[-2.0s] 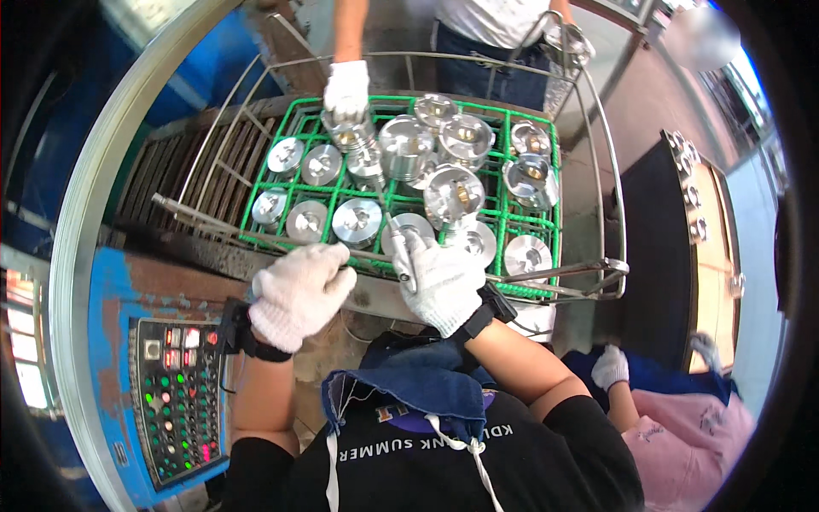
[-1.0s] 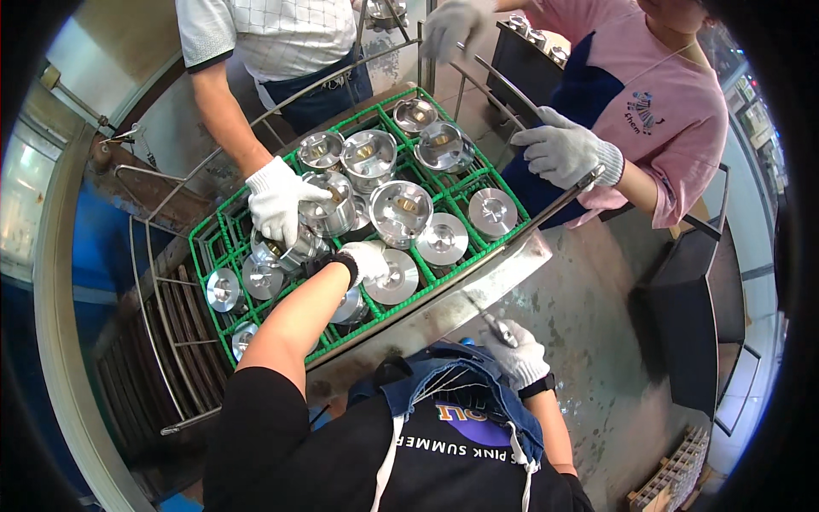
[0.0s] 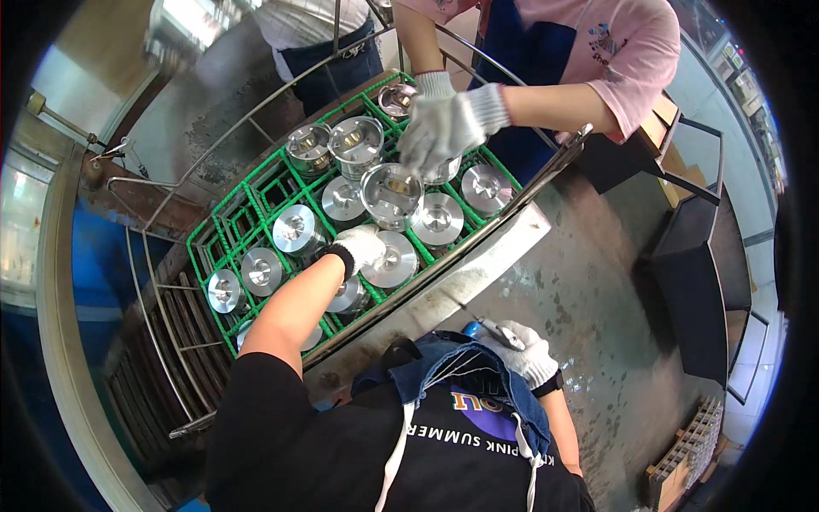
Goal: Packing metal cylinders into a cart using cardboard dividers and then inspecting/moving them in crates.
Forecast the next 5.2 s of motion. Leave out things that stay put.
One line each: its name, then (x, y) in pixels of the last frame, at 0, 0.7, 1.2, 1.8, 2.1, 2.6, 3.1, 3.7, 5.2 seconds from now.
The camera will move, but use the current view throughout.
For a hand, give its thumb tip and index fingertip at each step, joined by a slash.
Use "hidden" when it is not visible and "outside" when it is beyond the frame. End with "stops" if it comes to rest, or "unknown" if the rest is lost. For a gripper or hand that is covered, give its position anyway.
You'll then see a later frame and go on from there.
air blow gun with thin nozzle: (502, 334) (506, 347) (515, 330) (519, 300) (514, 322) (511, 311) (500, 301) (497, 341) (507, 318)
shiny metal piston: (388, 259) (385, 262) (343, 211) (346, 214) (348, 204) (350, 212) (338, 228) (342, 230) (431, 137)
left hand: (377, 259)/(375, 245) (371, 260)/(364, 232) (316, 204)/(352, 192) (359, 228)/(366, 209) (309, 214)/(318, 192) (303, 225)/(319, 200) (287, 191)/(317, 190) (321, 220)/(319, 192) (427, 220)/(424, 196)
right hand: (481, 342)/(484, 337) (489, 360)/(484, 346) (493, 348)/(489, 340) (489, 327)/(489, 313) (494, 334)/(489, 324) (483, 324)/(480, 316) (471, 318)/(468, 307) (478, 351)/(474, 334) (496, 327)/(502, 329)

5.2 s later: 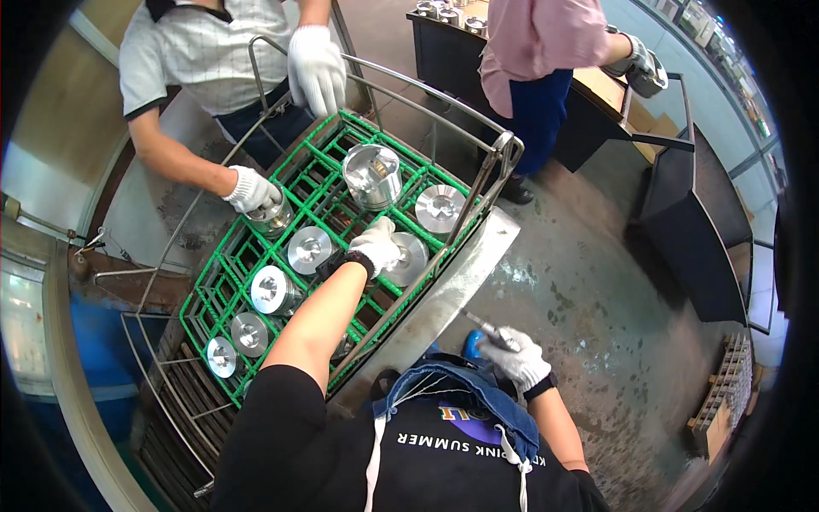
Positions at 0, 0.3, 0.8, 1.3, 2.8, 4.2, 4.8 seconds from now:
air blow gun with thin nozzle: (490, 333) (486, 342) (504, 340) (503, 341) (480, 338) (500, 278) (522, 329)
shiny metal piston: (402, 259) (389, 253) (398, 252) (333, 235) (342, 237) (360, 188) (360, 188)
left hand: (394, 253)/(387, 229) (394, 254)/(396, 237) (386, 249)/(386, 233) (332, 239)/(352, 225) (313, 241)/(319, 228) (434, 216)/(422, 200) (403, 212)/(400, 198)
right hand: (480, 345)/(488, 345) (479, 356)/(483, 352) (485, 353)/(492, 348) (484, 351)/(479, 344) (468, 351)/(466, 340) (485, 287)/(490, 284) (504, 340)/(502, 334)

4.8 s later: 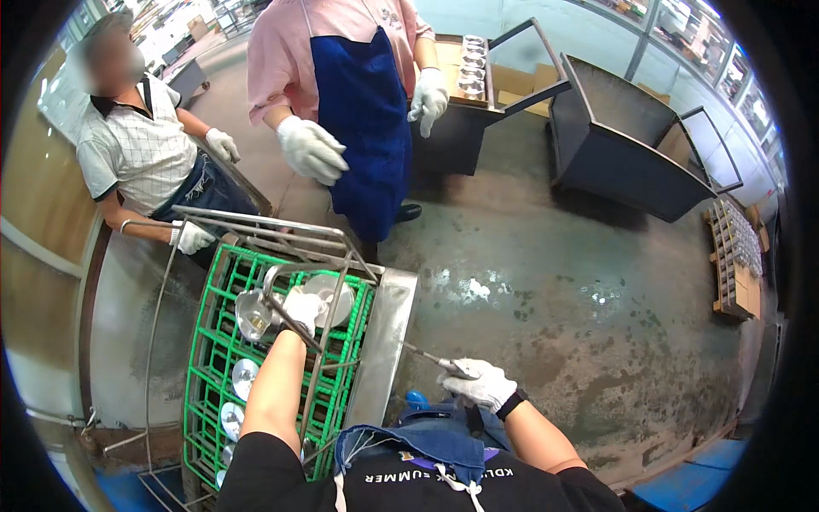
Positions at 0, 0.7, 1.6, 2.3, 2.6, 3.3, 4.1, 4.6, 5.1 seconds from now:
air blow gun with thin nozzle: (452, 367) (425, 419) (402, 410) (396, 401) (390, 389) (408, 379) (442, 353) (391, 410) (397, 406)
shiny metal piston: (328, 300) (249, 399) (238, 410) (251, 401) (255, 401) (247, 398) (260, 325) (260, 325) hidden
left hand: (303, 311)/(296, 299) (241, 401)/(219, 362) (232, 405)/(250, 387) (247, 409)/(239, 378) (242, 410)/(247, 379) (232, 398)/(235, 389) (270, 354)/(263, 346) (285, 443)/(258, 427) (290, 415)/(288, 416)
right hand: (438, 388)/(437, 380) (413, 433)/(401, 427) (397, 439)/(387, 429) (393, 430)/(385, 421) (385, 426)/(378, 413) (400, 419)/(393, 406) (431, 377)/(427, 363) (403, 425)/(398, 415) (407, 427)/(407, 416)

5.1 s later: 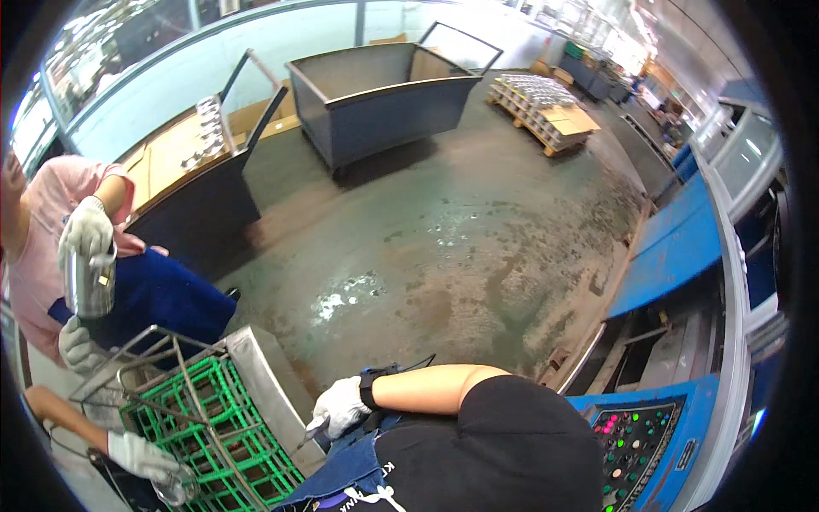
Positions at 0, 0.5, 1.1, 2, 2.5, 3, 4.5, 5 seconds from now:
air blow gun with thin nozzle: (316, 426) (309, 436) (276, 451) (316, 409) (313, 383) (313, 417) (289, 430) (299, 417)
shiny metal piston: hidden hidden hidden (214, 478) (185, 431) stops
shiny metal piston: outside outside outside outside outside outside outside (212, 496)
left hand: (268, 495)/(270, 498) (269, 444)/(270, 443) (249, 448)/(252, 442) (202, 485)/(189, 472) (201, 448)/(196, 446) outside outside (212, 476)/(194, 469)
right hand: (337, 436)/(333, 429) (332, 446)/(310, 441) (302, 457)/(277, 453) (328, 429)/(322, 428) (322, 400)/(310, 398) (329, 427)/(327, 425) (304, 442)/(297, 440) (320, 434)/(308, 433)

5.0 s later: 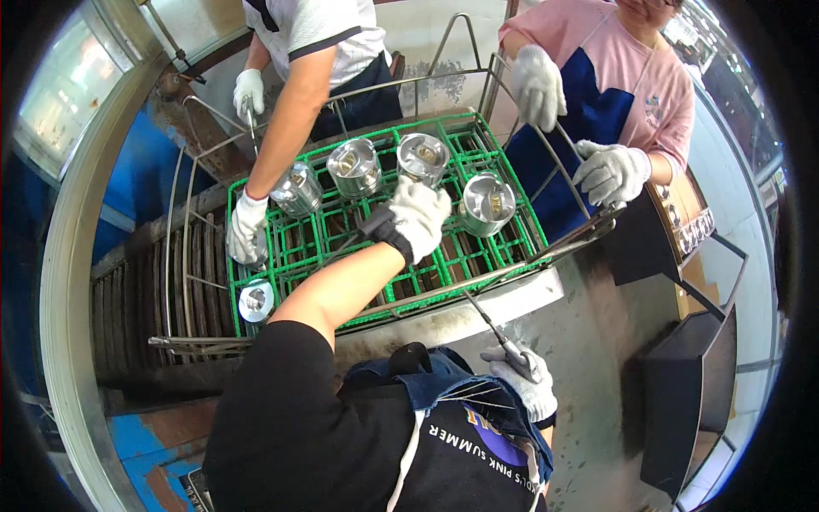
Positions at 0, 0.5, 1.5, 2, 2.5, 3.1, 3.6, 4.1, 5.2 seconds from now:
air blow gun with thin nozzle: (514, 355) (532, 350) (512, 360) (500, 361) (483, 366) (482, 367) (467, 358) (482, 341) (462, 293)
shiny metal piston: (420, 211) (431, 230) (443, 212) stops
shiny metal piston: (256, 301) (256, 301) (256, 301) (266, 313) (250, 314) (242, 306) (336, 225) (368, 220) (370, 226)
left hand: (436, 217)/(443, 197) (466, 264)/(485, 244) (303, 261)/(297, 257) (240, 316)/(239, 317) (230, 315)/(235, 312) (227, 312)/(243, 308) (319, 216)/(314, 212) (369, 208)/(365, 200) (371, 276)/(357, 272)
right hand: (492, 371)/(492, 356) (510, 359)/(507, 348) (498, 371)/(497, 360) (484, 374)/(485, 366) (469, 375)/(473, 369) (468, 375)/(471, 373) (451, 370)/(455, 360) (464, 353)/(462, 340) (451, 305)/(456, 309)

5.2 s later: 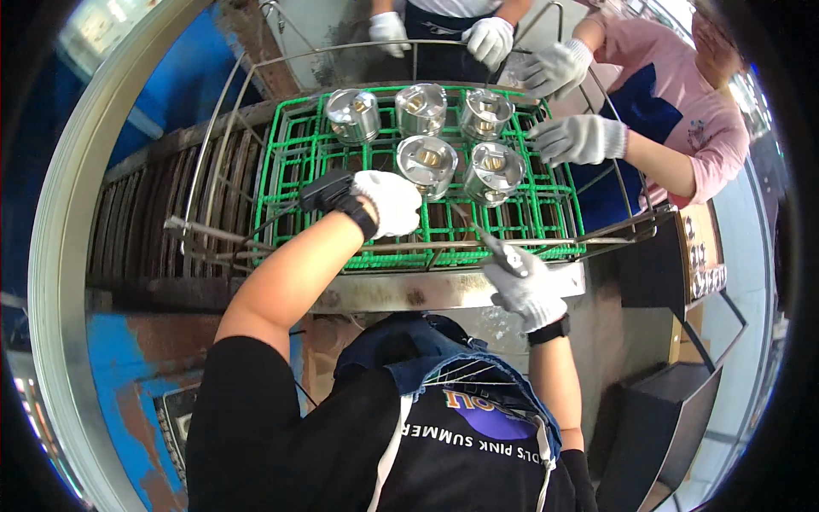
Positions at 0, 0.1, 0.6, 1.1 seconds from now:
air blow gun with thin nozzle: (502, 253) (468, 248) (449, 302) (342, 382)
left hand: (414, 217)/(398, 211) (409, 226)/(403, 214) outside unknown
right hand: (490, 262)/(492, 268) (458, 263)/(462, 265) (438, 328)/(430, 300) (372, 402)/(357, 386)

